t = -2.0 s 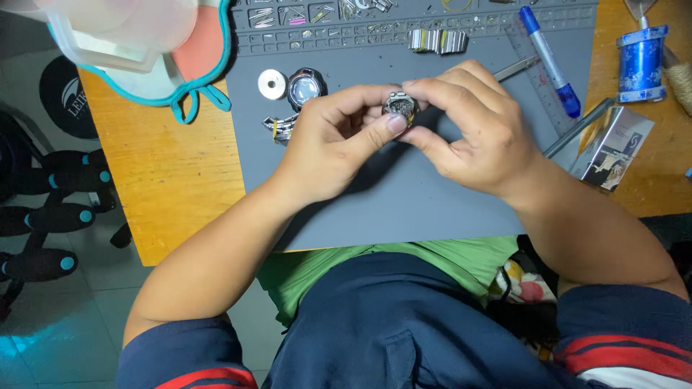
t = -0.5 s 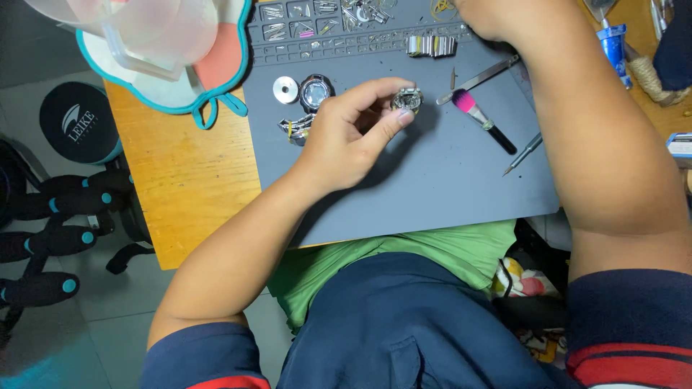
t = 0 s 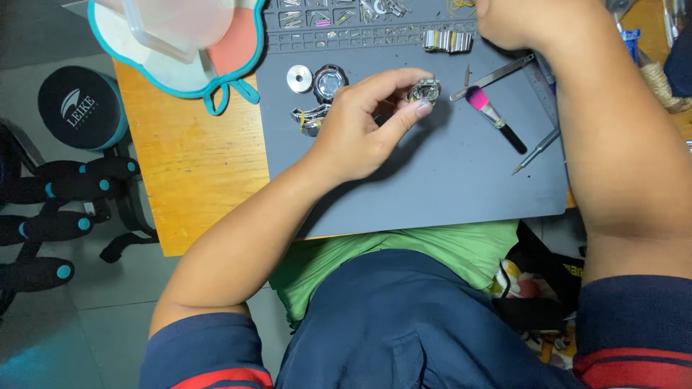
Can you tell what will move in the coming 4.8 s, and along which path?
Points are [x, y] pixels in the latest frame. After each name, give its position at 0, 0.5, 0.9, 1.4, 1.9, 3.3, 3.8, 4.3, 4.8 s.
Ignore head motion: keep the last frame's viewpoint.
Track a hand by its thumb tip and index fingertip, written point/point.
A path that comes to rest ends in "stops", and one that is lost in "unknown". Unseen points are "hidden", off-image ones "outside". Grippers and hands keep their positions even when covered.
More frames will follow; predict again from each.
silver watch case with bundled metal links: [424, 92] [421, 84] [424, 84] [427, 83] [424, 82] [416, 69] [410, 62] [401, 56] [405, 59]
yellow rubber band: hidden hidden [448, 65] [454, 64] [434, 87] [418, 86] [409, 91] [410, 83] [418, 75]
left hand: [424, 107]/[430, 81] [422, 100]/[427, 75] [424, 101]/[428, 73] [428, 101]/[430, 71] [424, 97]/[429, 73] [406, 77]/[415, 55] [395, 73]/[406, 47] [397, 66]/[404, 44] [403, 73]/[405, 50]

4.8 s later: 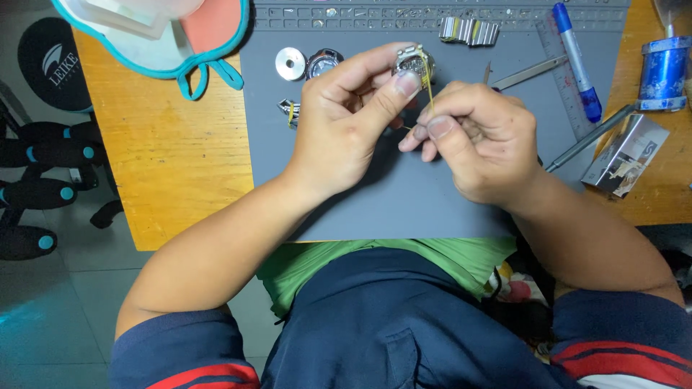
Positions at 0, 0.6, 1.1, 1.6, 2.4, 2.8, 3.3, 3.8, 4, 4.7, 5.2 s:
silver watch case with bundled metal links: [414, 67] [427, 87] [431, 99] [434, 112] [431, 106] [433, 100] stops
yellow rubber band: [428, 89] [447, 82] [438, 83] [434, 88] [432, 82] [436, 74] [431, 78] [430, 80] [426, 79] [436, 76] [445, 87]
left hand: [410, 85]/[416, 54] [427, 104]/[433, 67] [411, 96]/[439, 73] [416, 101]/[444, 90] [416, 94]/[441, 77] stops
right hand: [435, 113]/[426, 124] [433, 119]/[443, 78] [438, 106]/[436, 81] [446, 106]/[431, 89] [436, 111]/[427, 81] [438, 106]/[429, 72] [428, 115]/[430, 78] [435, 109]/[431, 81] [432, 112]/[429, 80] [441, 102]/[430, 74] [443, 96]/[439, 83]

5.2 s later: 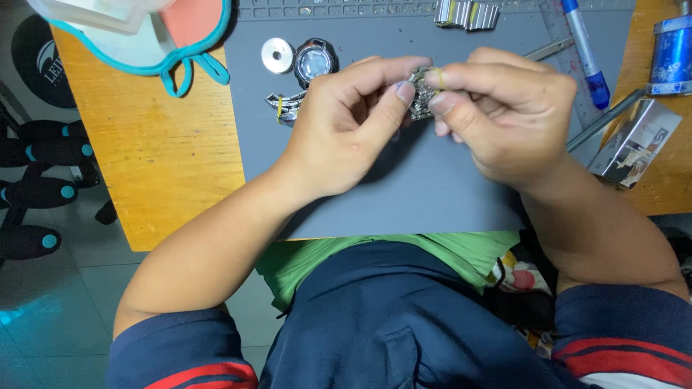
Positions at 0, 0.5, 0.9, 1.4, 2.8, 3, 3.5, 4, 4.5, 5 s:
silver watch case with bundled metal links: [424, 93] [424, 98] [425, 94] [427, 86] [441, 132] [443, 127] [444, 113] [436, 107] [431, 89] [429, 86]
yellow rubber band: [440, 79] [431, 77] [434, 75] [437, 69] hidden hidden hidden hidden [450, 60] [453, 72]
left hand: [408, 90]/[429, 68] [408, 88]/[430, 67] [408, 88]/[430, 59] [418, 101]/[438, 53] [426, 138]/[449, 107] [427, 139]/[435, 105] [426, 148]/[434, 71] [416, 108]/[443, 63] [414, 101]/[435, 72] [411, 92]/[434, 56]
right hand: [438, 89]/[434, 75] [442, 90]/[427, 74] [434, 91]/[431, 70] [433, 90]/[433, 70] [460, 139]/[453, 87] [449, 156]/[453, 94] [449, 140]/[465, 86] [436, 130]/[455, 85] [470, 85]/[461, 50] [429, 96]/[451, 63]

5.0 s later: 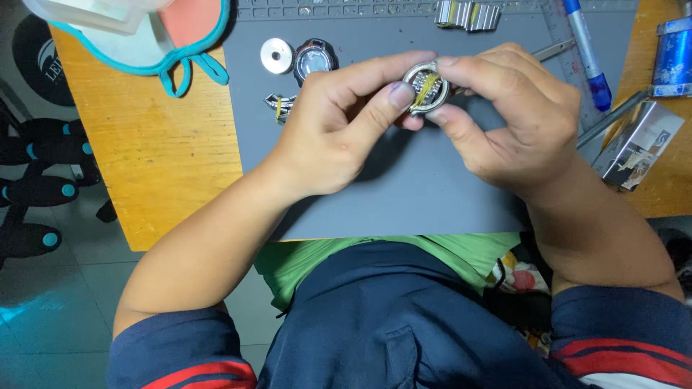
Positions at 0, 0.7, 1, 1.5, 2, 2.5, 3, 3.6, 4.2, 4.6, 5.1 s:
silver watch case with bundled metal links: [426, 89] [433, 110] [432, 110] [426, 97] [414, 65] [427, 107] [430, 94] [428, 94] [430, 82] [429, 95] [430, 96]
yellow rubber band: [450, 74] [453, 88] [452, 93] [457, 88] [514, 60] [491, 83] [498, 71] [501, 78] [510, 72] [504, 74] [491, 81]
left hand: [407, 94]/[430, 58] [411, 113]/[442, 83] [411, 108]/[440, 78] [404, 98]/[435, 70] [395, 79]/[411, 45] [411, 100]/[441, 88] [427, 121]/[439, 61] [428, 122]/[437, 62] [416, 106]/[430, 55] [426, 119]/[439, 67] [419, 111]/[441, 71]
right hand: [426, 98]/[447, 65] [460, 75]/[457, 72] [450, 89]/[452, 81] [464, 97]/[467, 85] [506, 88]/[497, 88] [431, 125]/[485, 132] [438, 106]/[487, 114] [436, 105]/[484, 117] [442, 98]/[483, 107] [434, 108]/[469, 108] [419, 122]/[465, 114]

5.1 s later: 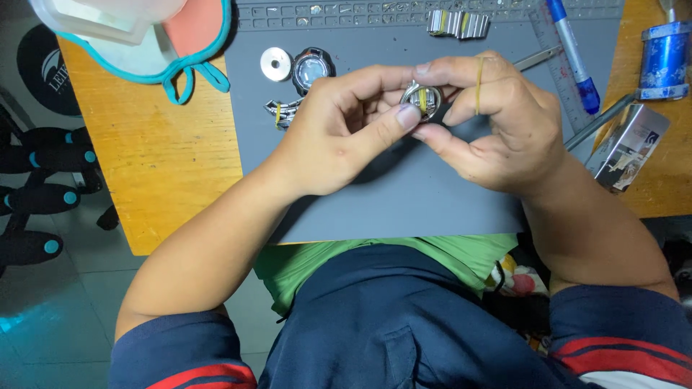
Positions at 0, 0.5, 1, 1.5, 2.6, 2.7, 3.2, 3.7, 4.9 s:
silver watch case with bundled metal links: [421, 100] [417, 101] [419, 103] [427, 120] [418, 105] [417, 104] [427, 122] [428, 119] [404, 107]
yellow rubber band: [478, 85] [473, 86] [474, 83] [449, 111] [429, 126] [427, 125] [443, 128] [438, 133] [412, 133]
left hand: [410, 115]/[430, 76] [419, 119]/[427, 76] [420, 118]/[426, 74] [426, 130]/[442, 103] [414, 120]/[419, 74] [415, 119]/[422, 74] [428, 141]/[434, 97] [429, 136]/[438, 94] [389, 103]/[407, 73]
right hand: [412, 126]/[454, 116] [409, 118]/[450, 117] [414, 123]/[457, 110] [428, 184]/[443, 147] [420, 206]/[419, 177] [419, 201]/[424, 178] [444, 165]/[455, 173] [436, 165]/[466, 169] [420, 137]/[410, 156]

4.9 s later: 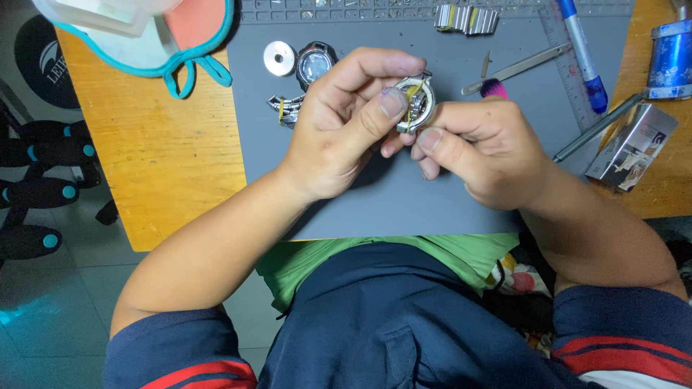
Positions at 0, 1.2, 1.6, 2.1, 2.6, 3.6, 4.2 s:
silver watch case with bundled metal links: [413, 104] [426, 114] [425, 114] [412, 90] [401, 74] [439, 111] [430, 110]
yellow rubber band: [418, 131] hidden hidden [418, 112] [416, 102] [448, 110] [444, 113]
left hand: [398, 100]/[416, 69] [416, 108]/[445, 85] [417, 111]/[435, 79] [389, 82]/[416, 49] [386, 70]/[405, 36] [429, 145]/[432, 75] [421, 127]/[430, 76]
right hand: [427, 135]/[416, 154] [442, 112]/[459, 95] [436, 122]/[451, 88] [429, 113]/[442, 108] [446, 98]/[440, 84] [440, 117]/[461, 83] [441, 121]/[450, 81]

